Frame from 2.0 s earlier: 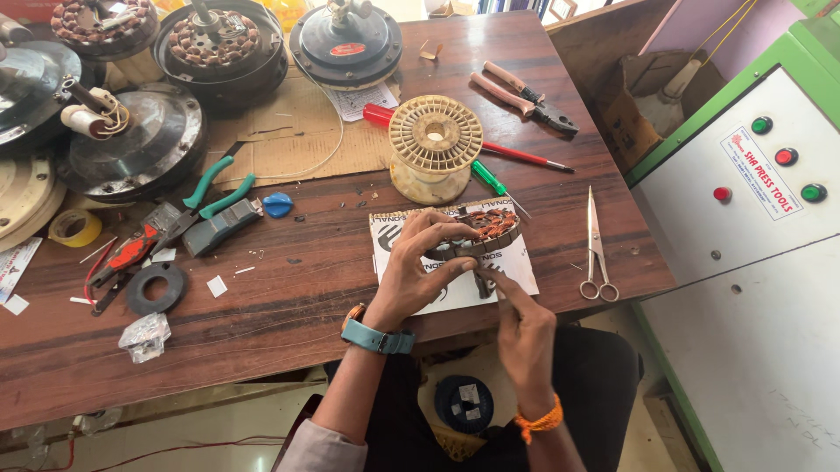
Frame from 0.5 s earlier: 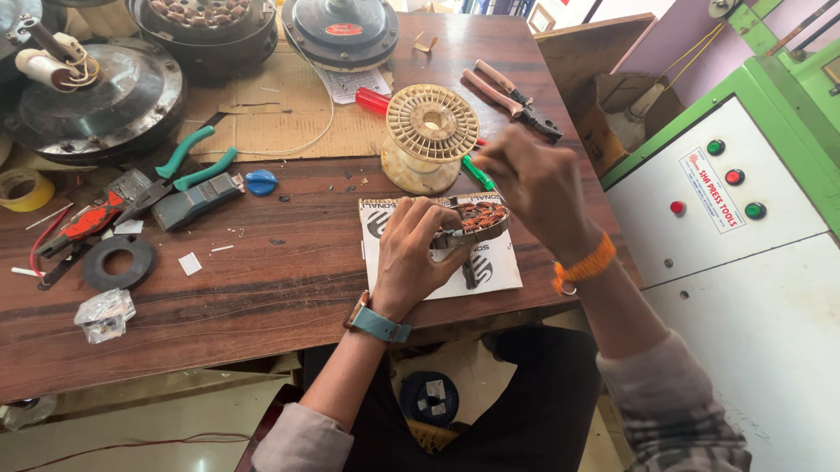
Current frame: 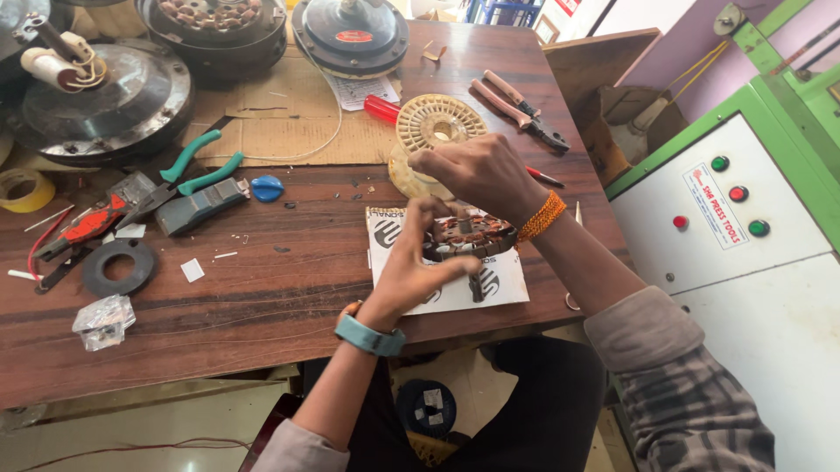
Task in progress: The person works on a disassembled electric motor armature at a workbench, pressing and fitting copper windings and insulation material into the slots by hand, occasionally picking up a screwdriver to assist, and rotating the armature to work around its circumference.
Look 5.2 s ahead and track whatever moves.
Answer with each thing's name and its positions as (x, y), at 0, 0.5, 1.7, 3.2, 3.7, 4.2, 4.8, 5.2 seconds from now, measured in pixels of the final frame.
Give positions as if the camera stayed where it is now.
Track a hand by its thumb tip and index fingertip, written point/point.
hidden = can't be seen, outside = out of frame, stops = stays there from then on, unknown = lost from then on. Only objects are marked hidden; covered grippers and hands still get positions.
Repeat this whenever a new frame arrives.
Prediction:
left hand: (478, 264)/(450, 211) (461, 234)/(445, 212) (503, 275)/(484, 225) (496, 258)/(487, 224) (487, 236)/(454, 157) (469, 241)/(475, 219) (455, 247)/(459, 229) (495, 268)/(491, 235)
right hand: (430, 167)/(421, 159) (490, 224)/(502, 193) (517, 306)/(516, 297) (499, 186)/(507, 181) (484, 202)/(492, 195) (482, 272)/(483, 277) (462, 275)/(463, 281) (504, 273)/(506, 272)

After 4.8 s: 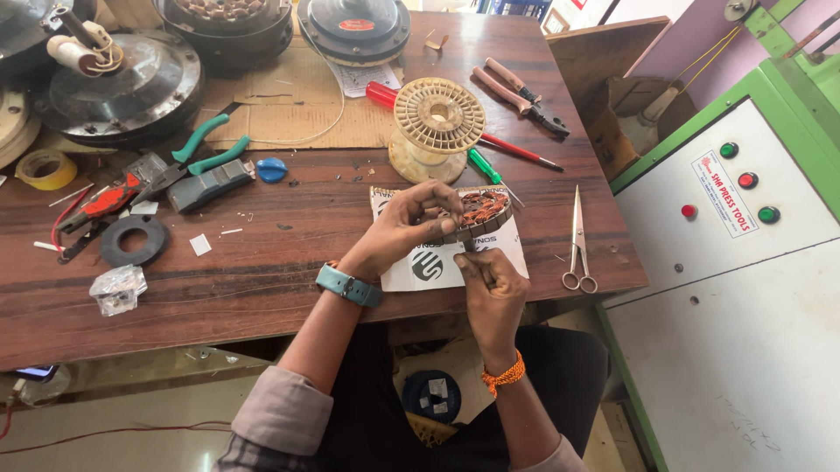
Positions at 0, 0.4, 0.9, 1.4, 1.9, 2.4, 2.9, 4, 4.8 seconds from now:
copper-wound motor armature with shaft: (466, 215) (477, 214) (487, 219) (482, 218) stops
left hand: (451, 226)/(457, 210) (491, 247)/(488, 215) (493, 236)/(502, 204) (501, 251)/(493, 212) (490, 236)/(485, 213) (494, 240)/(490, 213) (471, 209)/(449, 190) (491, 241)/(495, 208) (484, 240)/(494, 215)
right hand: (461, 256)/(462, 263) (502, 255)/(505, 254) (533, 256)/(533, 249) (546, 262)/(538, 263) (551, 216)/(551, 218) (510, 166)/(519, 165) (461, 187)/(467, 183) (517, 252)/(522, 257) (509, 205)/(517, 201)

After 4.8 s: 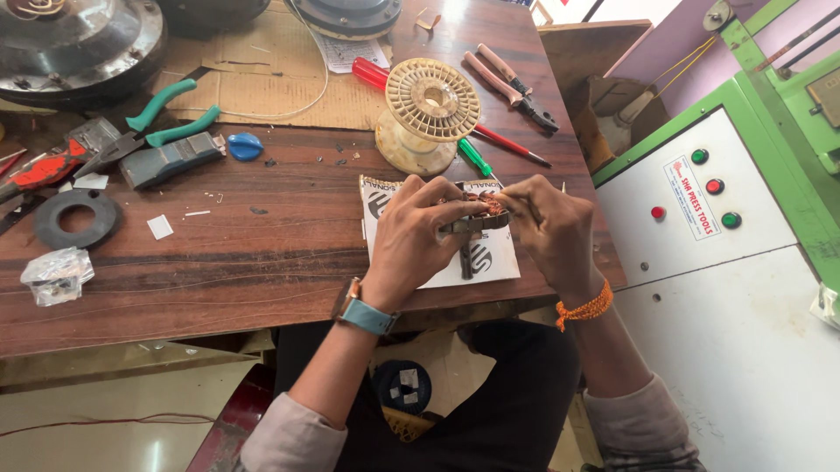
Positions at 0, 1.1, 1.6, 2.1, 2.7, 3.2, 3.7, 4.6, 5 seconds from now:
left hand: (472, 234)/(484, 209) (449, 215)/(440, 148) (487, 246)/(493, 196) (471, 232)/(473, 209) (473, 202)/(434, 130) (461, 218)/(447, 147) (455, 240)/(450, 158) (463, 234)/(464, 204) (469, 234)/(468, 203)
right hand: (500, 200)/(508, 196) (455, 251)/(463, 260) (503, 251)/(507, 260) (534, 210)/(540, 209) (476, 171)/(481, 167) (465, 249)/(470, 256) (488, 249)/(491, 256) (481, 253)/(484, 261) (488, 247)/(489, 247)

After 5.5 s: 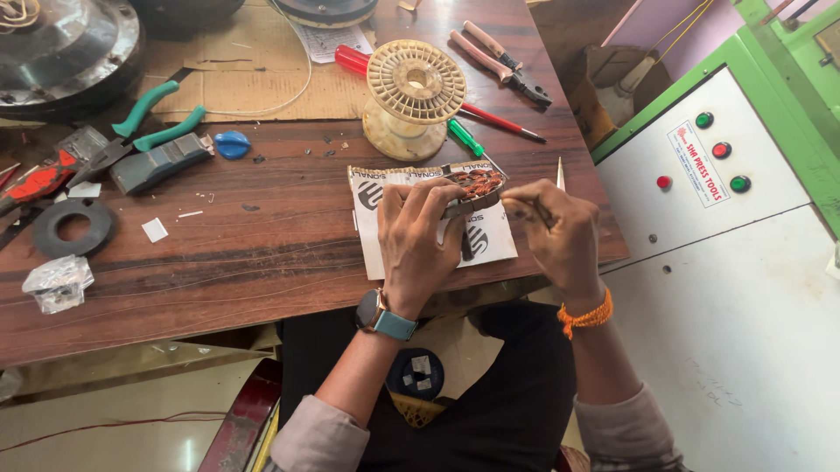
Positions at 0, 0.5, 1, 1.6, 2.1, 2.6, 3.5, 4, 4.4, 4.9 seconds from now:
left hand: (463, 213)/(459, 189) (467, 194)/(413, 119) (449, 197)/(429, 129) (477, 221)/(460, 147) (473, 218)/(470, 188) (476, 218)/(456, 160) (444, 203)/(421, 134) (438, 203)/(418, 135) (472, 234)/(461, 165) (469, 218)/(470, 190)
right hand: (508, 199)/(509, 194) (462, 163)/(472, 155) (461, 219)/(474, 220) (494, 236)/(492, 232) (531, 209)/(535, 208) (474, 163)/(482, 155) (459, 230)/(466, 241) (462, 233)/(469, 243) (479, 237)/(481, 246) (530, 207)/(535, 208)

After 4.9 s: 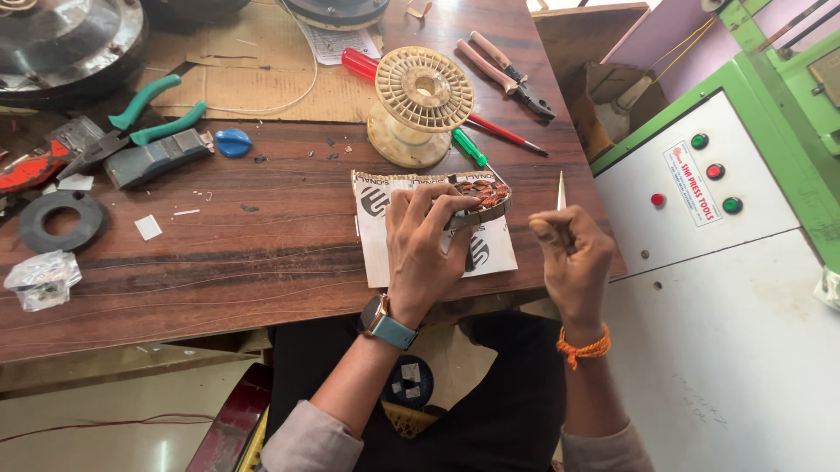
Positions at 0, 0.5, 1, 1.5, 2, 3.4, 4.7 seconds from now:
left hand: (470, 228)/(473, 200) (477, 230)/(471, 180) (467, 207)/(430, 129) (453, 216)/(429, 146) (486, 240)/(479, 185) (469, 199)/(428, 131) (473, 227)/(477, 199)
right hand: (531, 220)/(536, 221) (482, 167)/(490, 163) (471, 220)/(479, 215) (463, 243)/(467, 251) (483, 248)/(487, 258) (468, 178)/(476, 172) (521, 234)/(525, 237)

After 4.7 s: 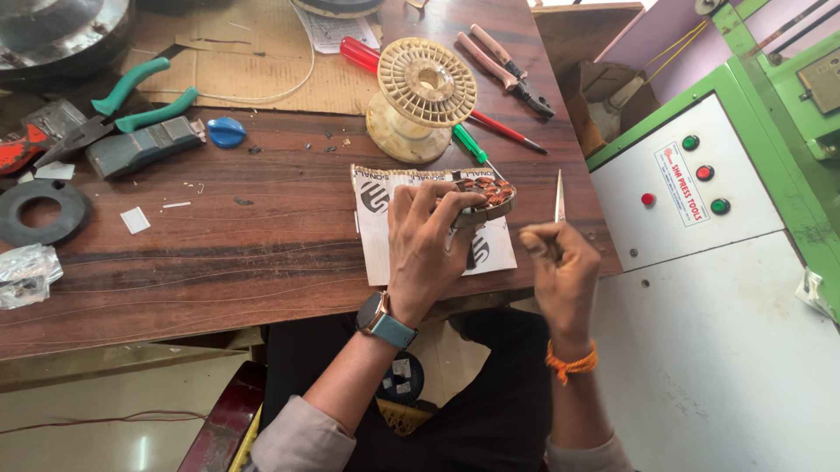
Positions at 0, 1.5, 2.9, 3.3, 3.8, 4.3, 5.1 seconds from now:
copper-wound motor armature with shaft: (470, 202) (463, 199) (468, 200) (466, 201) (448, 198) (442, 197) (445, 204)
left hand: (474, 224)/(479, 197) (456, 208)/(442, 143) (462, 229)/(466, 199) (455, 228)/(461, 199) (442, 215)/(446, 184) (439, 218)/(442, 189) (445, 229)/(456, 195)
right hand: (521, 233)/(524, 235) (468, 236)/(475, 248) (514, 255)/(513, 267) (574, 270)/(562, 278) (599, 303)/(561, 320) (539, 303)/(516, 318) (455, 254)/(456, 233)

